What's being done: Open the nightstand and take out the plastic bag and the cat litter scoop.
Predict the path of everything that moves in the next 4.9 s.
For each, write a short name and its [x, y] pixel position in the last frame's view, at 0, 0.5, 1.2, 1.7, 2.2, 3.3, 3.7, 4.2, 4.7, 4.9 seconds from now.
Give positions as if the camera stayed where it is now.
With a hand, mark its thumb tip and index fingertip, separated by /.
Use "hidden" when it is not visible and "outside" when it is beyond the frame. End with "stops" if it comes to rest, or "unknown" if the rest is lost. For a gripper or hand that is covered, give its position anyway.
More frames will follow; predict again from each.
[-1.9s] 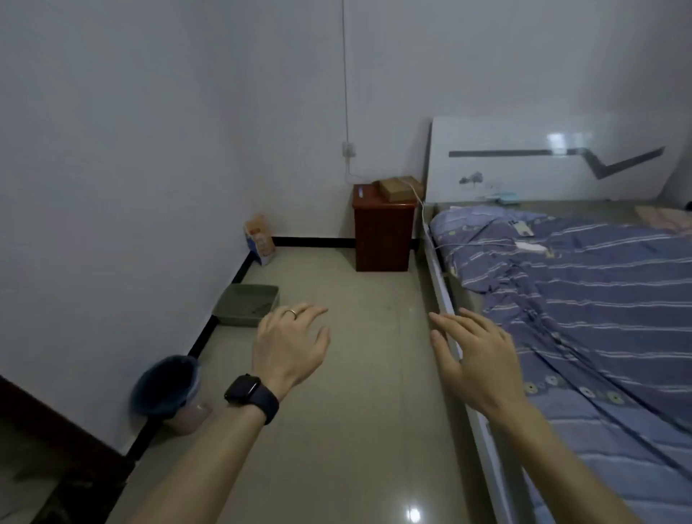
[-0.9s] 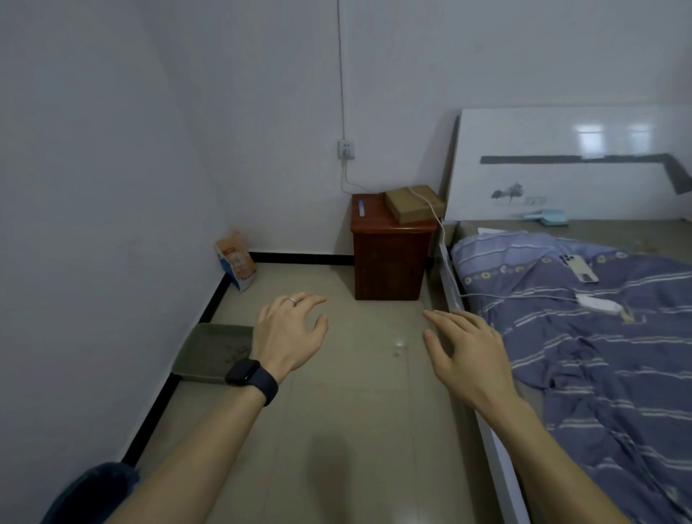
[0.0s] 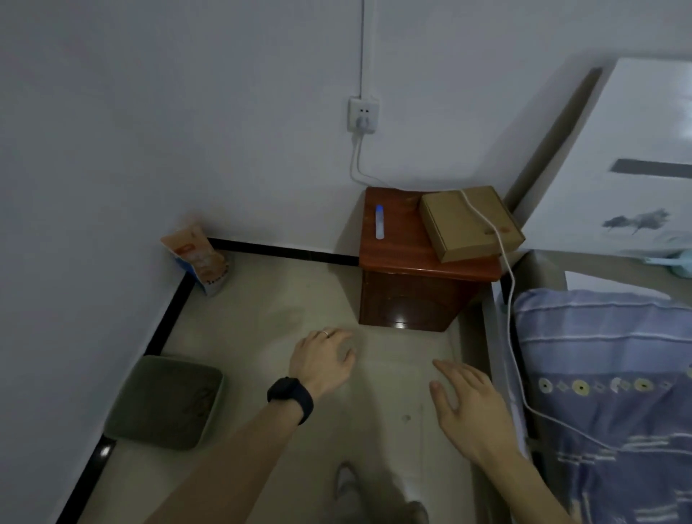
reddish-brown wooden nightstand door: [411, 308] [411, 308] [410, 305] [411, 317] [419, 325] [453, 367] [468, 357] [469, 348] [479, 344] [479, 344]
left hand: [352, 349]/[352, 334] [370, 301]/[355, 289] [377, 288]/[367, 284] [377, 310]/[371, 315] [387, 327]/[380, 327] [414, 291]/[415, 269] [415, 295]/[415, 269] [414, 294]/[414, 269] [412, 316]/[412, 291] [394, 341]/[391, 321]
right hand: [435, 384]/[437, 364] [394, 291]/[405, 265] [394, 280]/[405, 262] [393, 292]/[408, 270] [402, 320]/[438, 313] [456, 358]/[465, 340] [471, 365]/[490, 349] [473, 359]/[496, 347] [438, 350]/[442, 331] [430, 354]/[425, 338]

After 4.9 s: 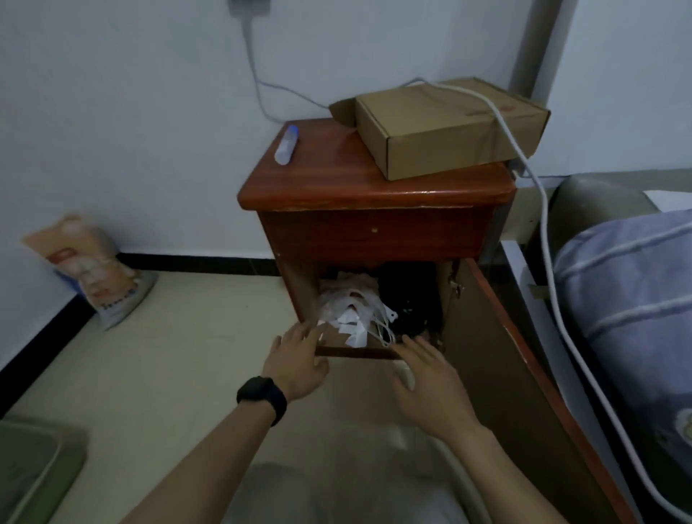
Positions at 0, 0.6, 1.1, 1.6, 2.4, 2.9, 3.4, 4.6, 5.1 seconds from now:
translucent plastic bag with red print: [355, 305] [355, 305] [358, 327] [332, 349] [309, 357] [300, 369] [255, 396] hidden hidden
white slotted cat litter scoop: hidden [379, 301] [379, 301] [363, 290] [359, 304] [355, 300] [323, 319] [275, 418] [275, 418]
left hand: [327, 355]/[324, 318] [346, 327]/[342, 296] [344, 324]/[348, 307] [309, 352]/[306, 350] [293, 365]/[286, 369] [289, 371]/[282, 374] [247, 393]/[231, 398] [251, 410]/[216, 388] [364, 271]/[346, 213]
right hand: [391, 371]/[386, 342] [370, 337]/[392, 315] [375, 325]/[366, 322] [377, 318]/[388, 308] [372, 340]/[369, 347] [369, 326]/[369, 335] [342, 358]/[340, 365] [307, 400]/[313, 385] [455, 322]/[481, 291]

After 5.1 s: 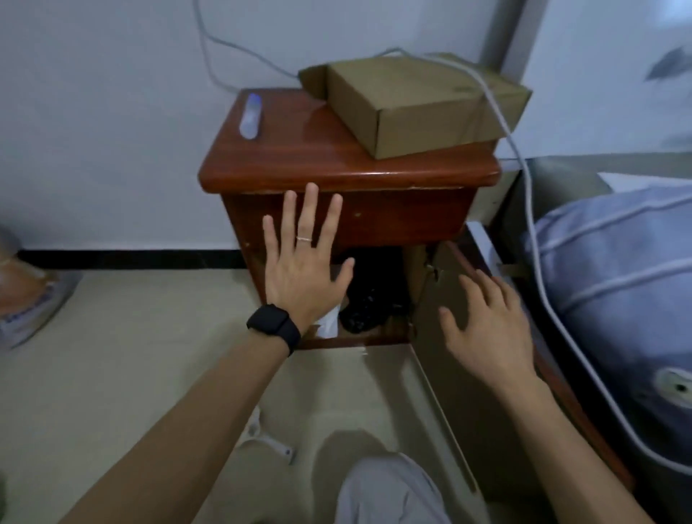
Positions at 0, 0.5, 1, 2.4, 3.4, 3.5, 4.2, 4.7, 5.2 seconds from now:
reddish-brown wooden nightstand door: [481, 384] [452, 392] [378, 349] [367, 284] [367, 284] [367, 284] hidden hidden hidden
translucent plastic bag with red print: hidden [185, 496] [185, 496] [185, 496] [179, 495] [170, 499] hidden hidden outside
white slotted cat litter scoop: [259, 434] [259, 434] [259, 434] [259, 434] [239, 427] [234, 420] outside outside outside
left hand: [350, 263]/[330, 200] [337, 251]/[318, 189] [264, 244]/[252, 187] [212, 375]/[196, 334] [186, 510]/[159, 496] [175, 516]/[147, 499] unknown
right hand: [445, 308]/[466, 276] [463, 346]/[470, 287] [362, 325]/[419, 284] [295, 336]/[310, 297] [268, 458]/[274, 444] [265, 454]/[272, 446] outside outside outside

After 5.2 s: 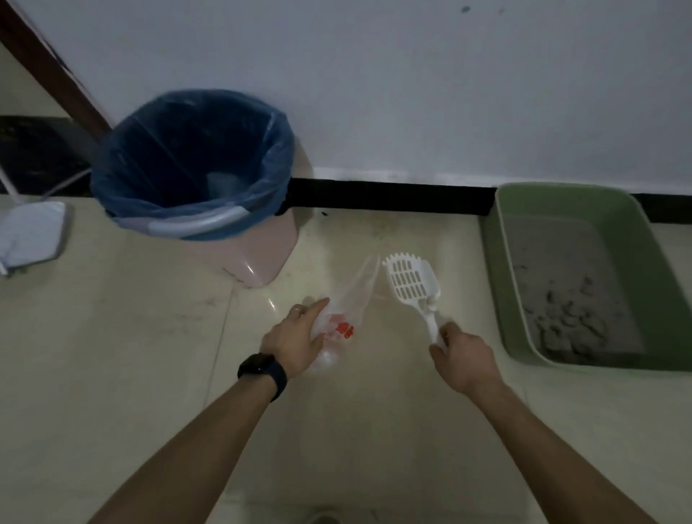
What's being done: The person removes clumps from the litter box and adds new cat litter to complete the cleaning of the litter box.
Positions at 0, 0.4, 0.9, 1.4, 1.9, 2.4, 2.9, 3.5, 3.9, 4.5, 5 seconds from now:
translucent plastic bag with red print: [342, 319] [324, 320] [336, 303] [343, 252] [391, 229] [342, 265] [315, 299] [321, 318] [324, 309] [349, 330] [334, 311]
white slotted cat litter scoop: [415, 287] [370, 229] [327, 218] [333, 220] stops
left hand: [323, 330]/[324, 294] [298, 310]/[328, 277] [311, 310]/[314, 292] [340, 251]/[327, 238] [387, 186]/[338, 179] [278, 243]/[284, 242] [273, 270]/[282, 267] [240, 325]/[247, 316] [255, 294]/[206, 295] [336, 325]/[334, 330] [340, 327]/[308, 286]
right hand: [434, 344]/[443, 342] [413, 259]/[415, 252] [377, 224]/[372, 204] [389, 191]/[369, 215] [401, 187]/[398, 211] [424, 253]/[403, 257] [349, 270]/[359, 287] [361, 281]/[354, 293] [352, 282]/[360, 258] [387, 281]/[369, 271] [346, 298]/[332, 272]

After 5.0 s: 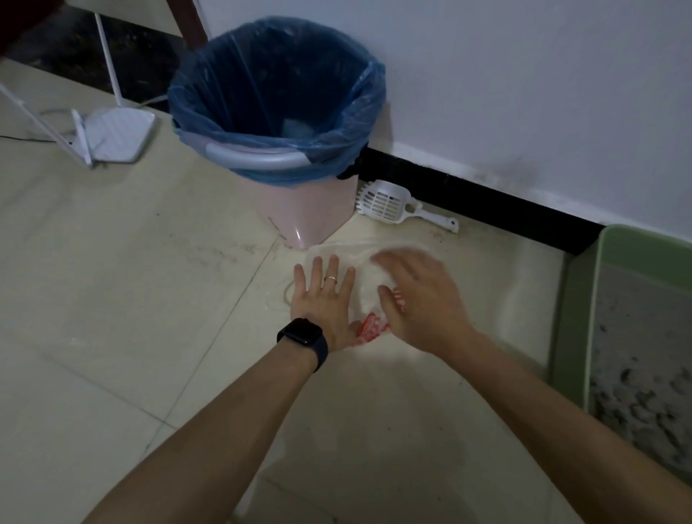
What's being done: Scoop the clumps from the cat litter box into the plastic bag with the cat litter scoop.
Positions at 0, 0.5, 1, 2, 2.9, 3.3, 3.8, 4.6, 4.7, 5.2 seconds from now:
translucent plastic bag with red print: [365, 297] [362, 309] [346, 286] [356, 288] [351, 293] [367, 290] [385, 296] [374, 298] stops
white slotted cat litter scoop: [395, 204] [395, 204] [395, 204] [395, 204] [395, 204] [395, 204] [395, 204] outside outside outside
left hand: [365, 317]/[347, 263] [340, 338]/[339, 266] [341, 307]/[318, 258] [342, 295]/[342, 264] [324, 309]/[322, 268] [344, 298]/[329, 291] [407, 310]/[390, 256] [577, 325]/[556, 283] [612, 351]/[582, 302] [588, 383]/[594, 324]
right hand: [382, 287]/[376, 255] [382, 343]/[378, 271] [381, 301]/[375, 281] [380, 299]/[375, 275] [374, 310]/[379, 259] [399, 274]/[400, 274] [432, 234]/[439, 209] outside outside outside

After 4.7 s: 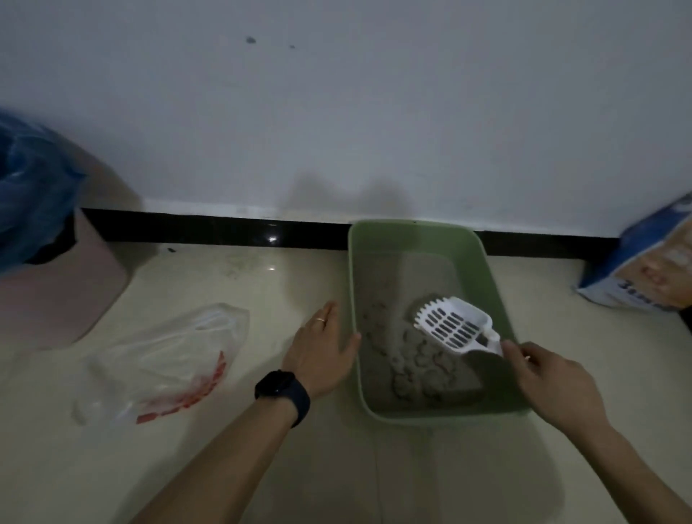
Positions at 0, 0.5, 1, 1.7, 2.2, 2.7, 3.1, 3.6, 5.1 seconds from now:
white slotted cat litter scoop: [460, 327] [495, 358] [464, 372] [394, 325] [410, 326] [424, 331] [427, 329] [285, 310] [280, 301]
gray cat litter clumps: [424, 362] [424, 362] [424, 362] [383, 316] [404, 321] [417, 324] [420, 324] [277, 306] [179, 356]
left hand: [358, 330]/[335, 295] [358, 361]/[344, 312] [354, 358]/[345, 312] [345, 356]/[336, 309] [345, 356]/[339, 311] [345, 357]/[339, 313] [346, 356]/[341, 314] [116, 375]/[108, 341] [191, 356]/[162, 314]
right hand: [506, 341]/[512, 363] [530, 344]/[550, 360] [501, 369]/[510, 378] [425, 343]/[422, 353] [441, 357]/[440, 379] [456, 366]/[454, 389] [455, 366]/[454, 393] [332, 339]/[337, 370] [333, 328]/[337, 344]

